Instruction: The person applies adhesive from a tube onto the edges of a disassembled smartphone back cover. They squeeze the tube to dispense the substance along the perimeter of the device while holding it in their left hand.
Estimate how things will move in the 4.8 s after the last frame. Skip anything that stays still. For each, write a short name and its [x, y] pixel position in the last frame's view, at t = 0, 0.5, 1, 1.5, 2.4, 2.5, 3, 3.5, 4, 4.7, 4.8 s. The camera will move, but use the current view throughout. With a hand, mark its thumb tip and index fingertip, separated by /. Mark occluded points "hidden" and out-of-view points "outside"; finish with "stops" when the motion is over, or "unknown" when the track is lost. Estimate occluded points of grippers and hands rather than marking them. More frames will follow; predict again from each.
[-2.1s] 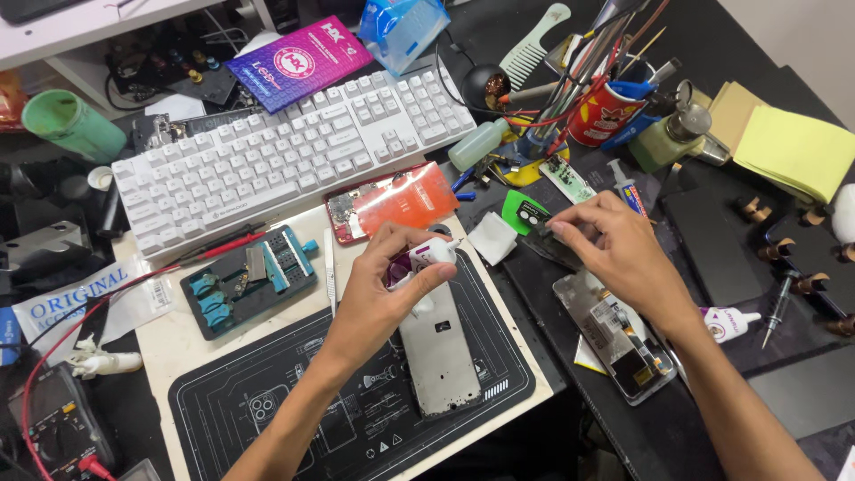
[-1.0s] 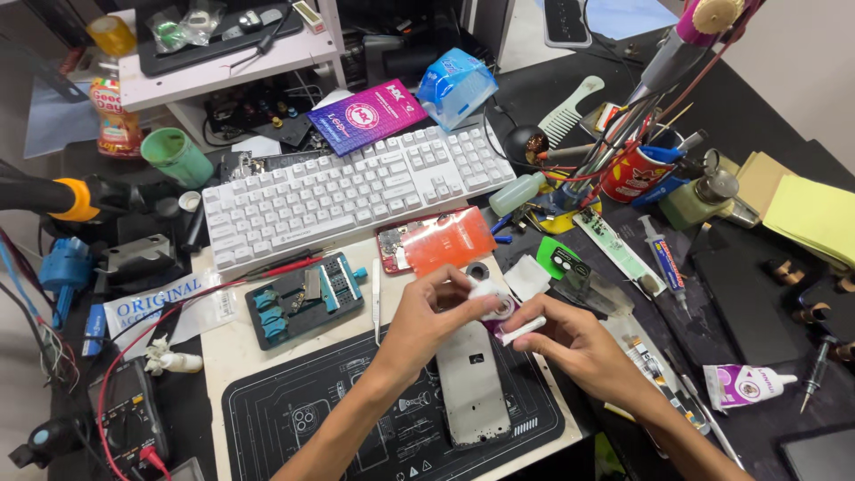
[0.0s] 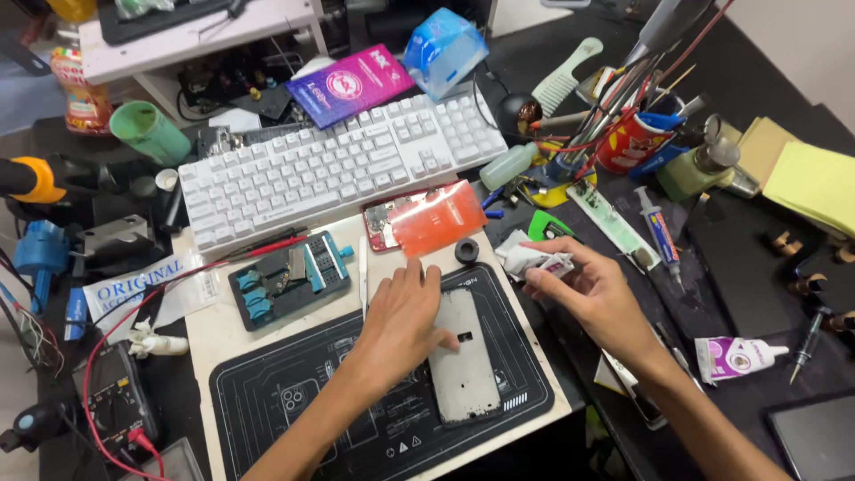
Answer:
crumpled white and purple adhesive tube: [537, 262] [539, 259] [513, 277] [502, 301] [514, 290] [506, 291] [504, 293] [495, 294] [494, 284] [513, 278] [517, 274]
gray smartphone back cover with black edges: [461, 355] [463, 330] [445, 313] [461, 337] [478, 330] [473, 326] [469, 328] [459, 334] [451, 325] [457, 333] [457, 331]
left hand: [453, 347]/[430, 290] [476, 315]/[458, 287] [452, 269]/[468, 262] [497, 329]/[480, 257] [506, 307]/[492, 254] [501, 305]/[489, 253] [498, 307]/[484, 255] [486, 305]/[473, 257] [477, 305]/[458, 256] [427, 289]/[466, 250] [421, 290]/[462, 248]
right hand: [534, 282]/[524, 256] [533, 272]/[524, 258] [506, 295]/[502, 268] [500, 310]/[505, 296] [616, 264]/[631, 217] [619, 267]/[632, 221] [616, 272]/[629, 222] [539, 314]/[535, 251] [502, 308]/[491, 282] [518, 293]/[498, 268] [526, 284]/[504, 271]

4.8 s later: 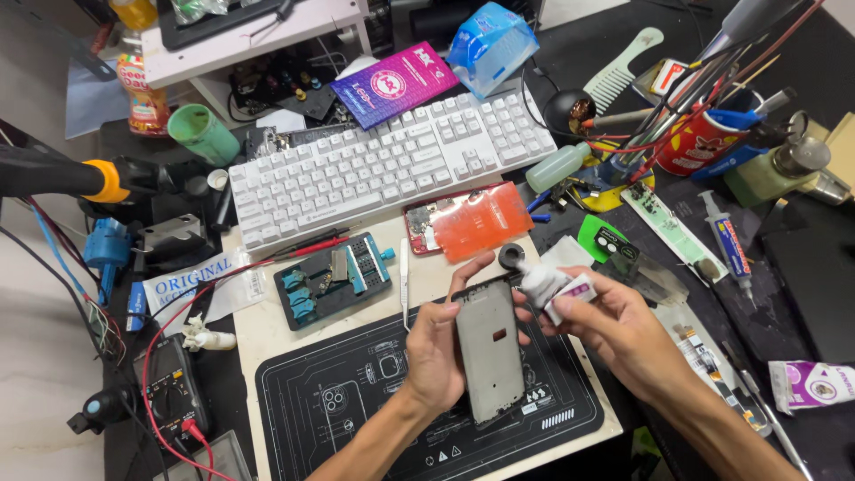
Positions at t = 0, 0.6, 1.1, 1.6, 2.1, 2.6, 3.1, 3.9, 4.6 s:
crumpled white and purple adhesive tube: [556, 287] [570, 288] [565, 314] [561, 344] [564, 348] [551, 360] stops
gray smartphone back cover with black edges: [489, 350] [518, 349] [553, 364] [558, 380] stops
left hand: [452, 305]/[496, 259] [499, 340]/[519, 275] [505, 373]/[525, 287] [502, 378]/[526, 296] [511, 380]/[537, 297] [513, 381]/[540, 298] stops
right hand: [565, 300]/[541, 283] [583, 298]/[550, 282] [566, 334]/[544, 310] [555, 360]/[538, 316] [565, 359]/[544, 320] [543, 376]/[538, 329] stops

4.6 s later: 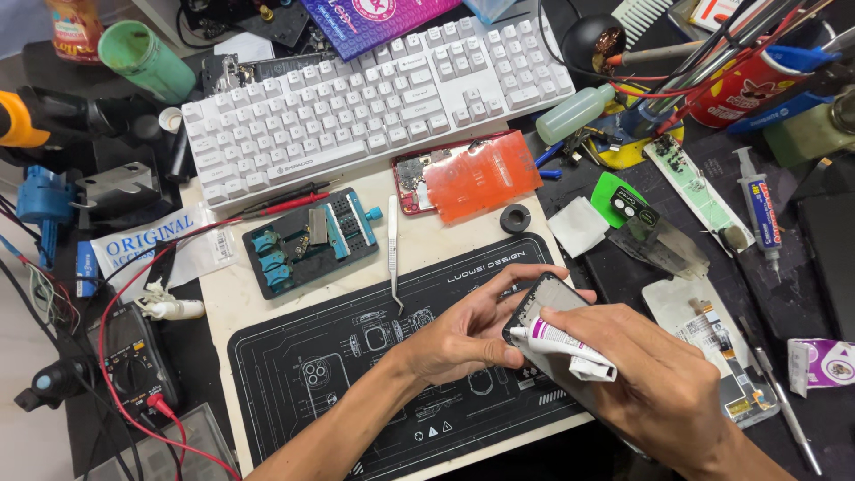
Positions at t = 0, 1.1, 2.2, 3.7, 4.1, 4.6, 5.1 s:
right hand: [554, 358]/[555, 309] [553, 355]/[554, 306] [556, 351]/[555, 305] [566, 347]/[563, 303] [565, 353]/[565, 306] [583, 344]/[567, 303] [573, 346]/[569, 300]

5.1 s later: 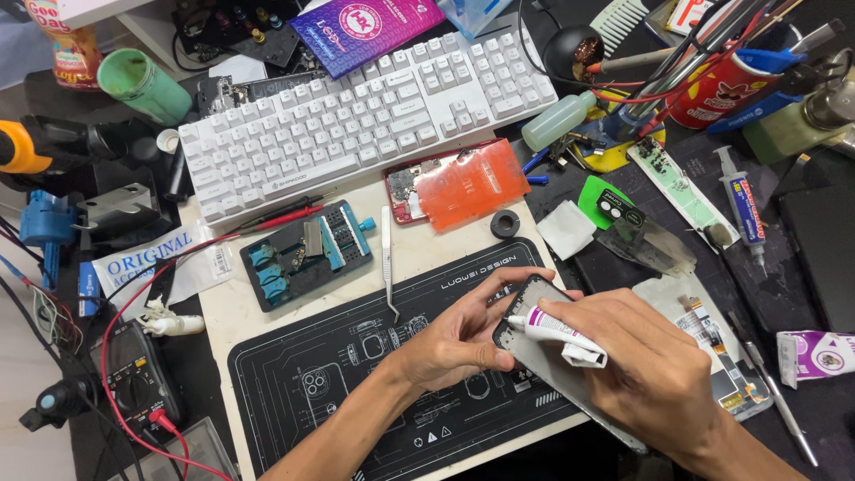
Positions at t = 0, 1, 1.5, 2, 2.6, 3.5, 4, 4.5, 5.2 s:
crumpled white and purple adhesive tube: [557, 333] [559, 332] [561, 330] [560, 329] [563, 326] [563, 325] [564, 324] [566, 320] [570, 314]
right hand: [561, 342]/[553, 297] [563, 343]/[553, 298] [568, 340]/[558, 296] [579, 340]/[559, 295] [583, 337]/[560, 291] [583, 335]/[561, 290] [585, 334]/[563, 288] [588, 331]/[563, 284] [588, 325]/[567, 281]

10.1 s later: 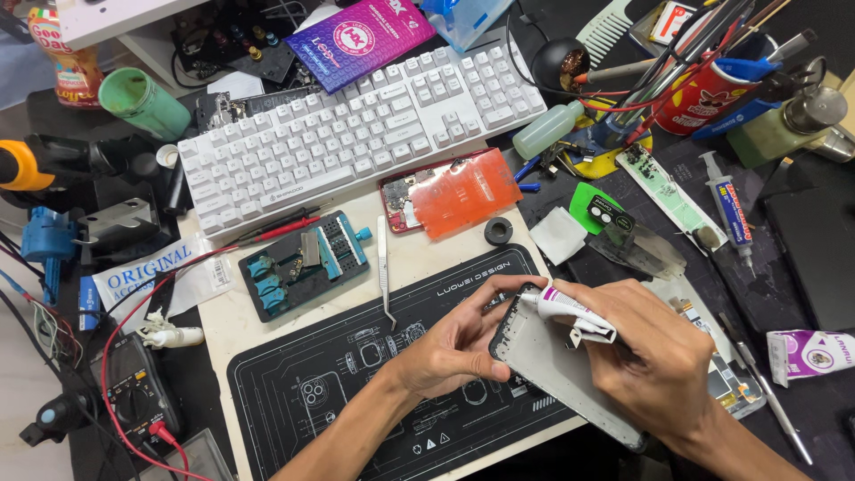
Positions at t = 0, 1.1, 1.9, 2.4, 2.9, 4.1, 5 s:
crumpled white and purple adhesive tube: [570, 310] [572, 306] [608, 275] [631, 242] [604, 260] [527, 368] [526, 370]
gray smartphone back cover with black edges: [568, 367] [568, 365] [571, 328] [534, 259] [536, 296] [550, 333] [554, 344]
left hand: [506, 377]/[536, 280] [506, 377]/[535, 280] [514, 357]/[519, 258] [509, 316]/[451, 229] [501, 296]/[519, 243] [529, 274]/[570, 288] [537, 283]/[577, 306]
right hand: [591, 323]/[569, 277] [583, 320]/[571, 272] [595, 291]/[592, 259] [641, 251]/[607, 231] [620, 264]/[586, 266] [538, 375]/[503, 332] [541, 378]/[500, 336]

